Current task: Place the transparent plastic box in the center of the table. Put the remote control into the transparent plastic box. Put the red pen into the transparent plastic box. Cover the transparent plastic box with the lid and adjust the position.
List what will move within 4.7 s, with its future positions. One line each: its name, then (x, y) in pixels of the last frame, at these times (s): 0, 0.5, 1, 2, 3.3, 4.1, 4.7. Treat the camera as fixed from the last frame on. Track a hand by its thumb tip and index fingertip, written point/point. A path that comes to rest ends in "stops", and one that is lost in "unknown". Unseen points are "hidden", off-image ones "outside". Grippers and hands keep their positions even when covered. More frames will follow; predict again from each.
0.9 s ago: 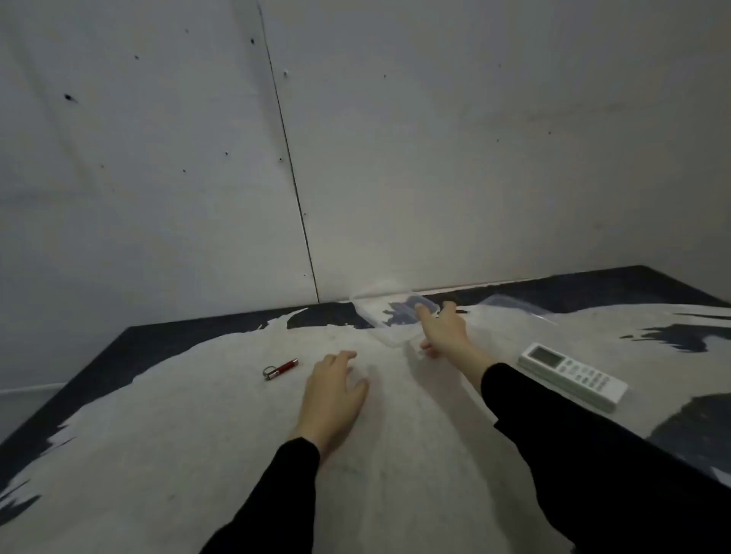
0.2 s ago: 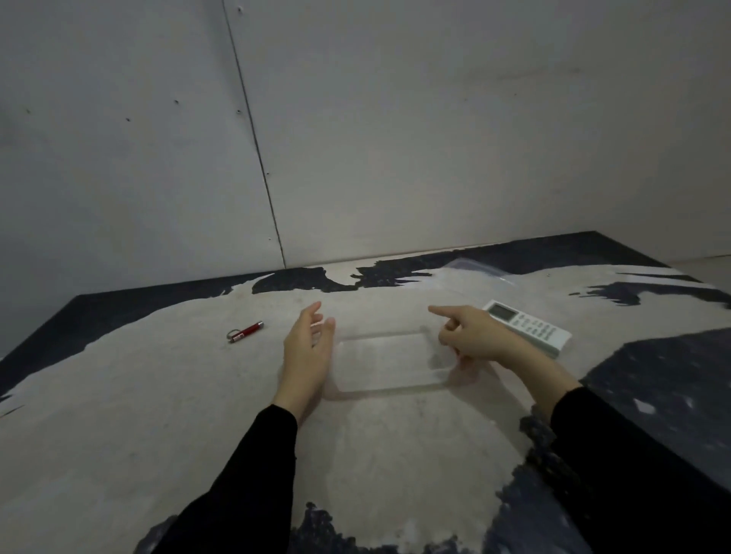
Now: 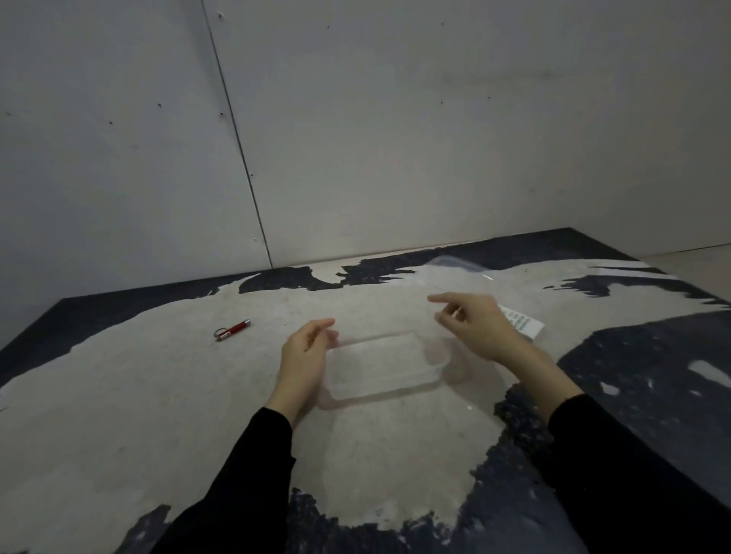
white remote control: (511, 319) (477, 301) (371, 352) stops
short red pen with keyring: (234, 329) (234, 329) (234, 329) (303, 309) (387, 371) stops
transparent plastic lid: (455, 275) (455, 275) (455, 275) (455, 275) (456, 290) (372, 340) (382, 351)
left hand: (324, 332)/(336, 322) (321, 335)/(337, 327) (321, 334)/(336, 326) (305, 312)/(310, 306) (337, 335)/(339, 321) (318, 326)/(312, 304) (343, 347)/(333, 314)
right hand: (438, 314)/(431, 296) (478, 314)/(470, 293) (380, 361)/(359, 347) (399, 309)/(391, 292) (470, 314)/(477, 306) (415, 303)/(410, 299) (412, 320)/(406, 310)

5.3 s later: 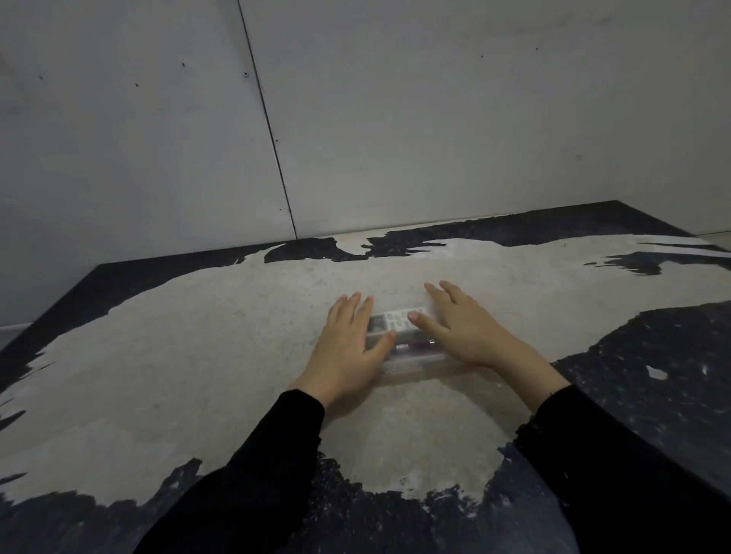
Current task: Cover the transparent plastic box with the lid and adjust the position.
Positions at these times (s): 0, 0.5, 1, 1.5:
transparent plastic box: (405, 344) (409, 341) (458, 294) (553, 218)
white remote control: (394, 323) (395, 324) (450, 281) (542, 211)
short red pen with keyring: (412, 346) (414, 345) (461, 303) hidden
transparent plastic lid: (403, 327) (407, 325) (455, 281) (552, 212)
left hand: (392, 328)/(370, 292) (372, 325)/(366, 297) (445, 288)/(429, 303) (528, 246)/(532, 225)
right hand: (412, 313)/(428, 281) (421, 311)/(413, 291) (474, 309)/(469, 300) (573, 237)/(570, 228)

